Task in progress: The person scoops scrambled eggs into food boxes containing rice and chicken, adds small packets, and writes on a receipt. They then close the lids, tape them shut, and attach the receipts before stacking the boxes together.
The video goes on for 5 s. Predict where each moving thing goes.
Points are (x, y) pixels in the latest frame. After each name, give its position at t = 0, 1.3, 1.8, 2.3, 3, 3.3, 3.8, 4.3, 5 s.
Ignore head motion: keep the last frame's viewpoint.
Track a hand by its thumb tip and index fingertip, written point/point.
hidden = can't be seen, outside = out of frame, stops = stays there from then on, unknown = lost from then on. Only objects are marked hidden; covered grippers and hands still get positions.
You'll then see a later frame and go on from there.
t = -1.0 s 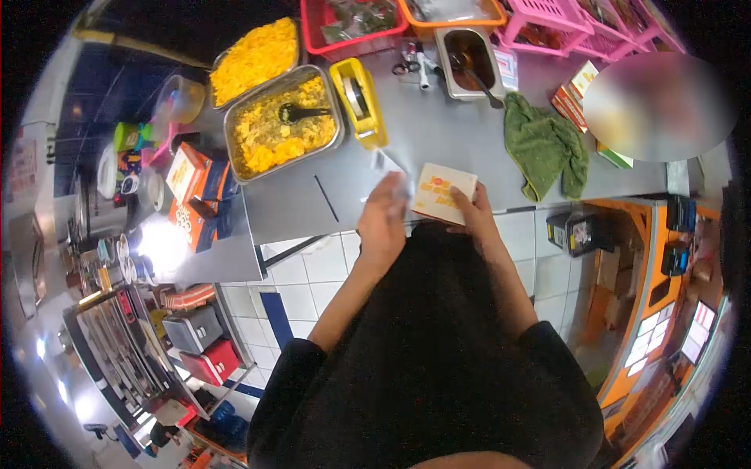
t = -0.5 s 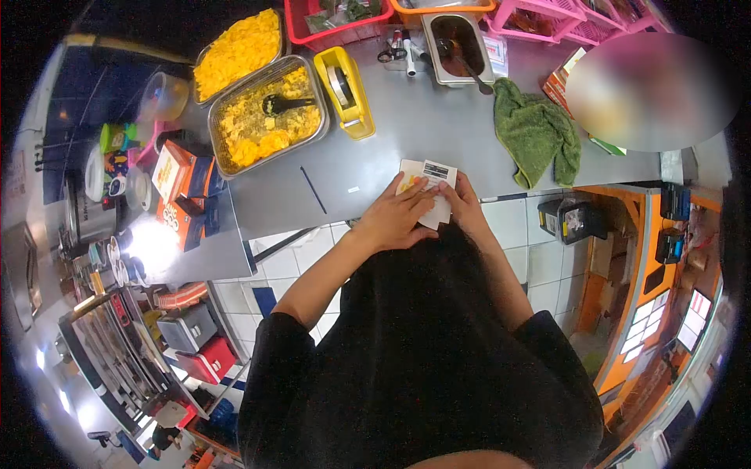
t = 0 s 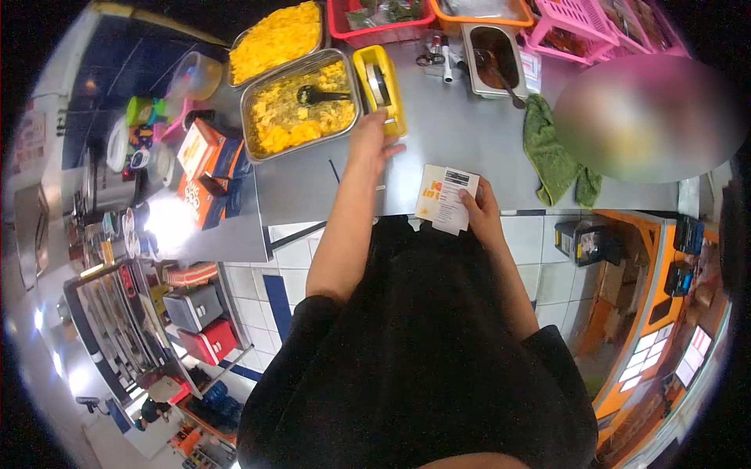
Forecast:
white food box with yellow lettering: (446, 196) (453, 188) (459, 186) (474, 159) (402, 153) (276, 176) (185, 203) (195, 196) (190, 223)
printed paper receipt: (453, 200) (458, 195) (465, 193) (475, 171) (400, 160) (278, 184) (188, 197) (196, 187) (194, 222)
white food box with green side: (196, 148) (196, 148) (196, 148) (196, 148) (196, 148) (196, 148) (199, 148) (227, 137) (246, 213)
left hand: (381, 110)/(383, 113) (459, 170)/(460, 163) (438, 173)/(421, 144) (383, 119)/(391, 120) (389, 168)/(398, 191) (282, 218)/(272, 220) (185, 213)/(187, 211) (172, 219)/(183, 197) (178, 212)/(198, 202)
right hand: (461, 191)/(467, 175) (463, 184)/(474, 163) (473, 188)/(485, 164) (487, 174)/(507, 168) (408, 171)/(437, 141) (279, 185)/(287, 160) (164, 176)/(170, 155) (188, 138)/(203, 146) (215, 179)/(245, 170)

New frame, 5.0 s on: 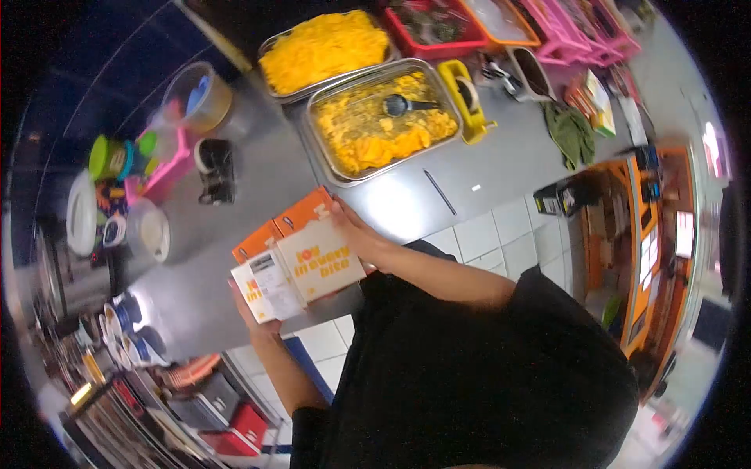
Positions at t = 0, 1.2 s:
white food box with yellow lettering: (265, 288) (309, 312)
printed paper receipt: (273, 285) (318, 310)
white food box with green side: (320, 258) (366, 281)
stack of orange and navy food boxes: (290, 238) (331, 253)
left hand: (229, 282)/(254, 260) (272, 302)/(297, 276)
right hand: (333, 205)/(335, 197) (410, 238)/(388, 215)

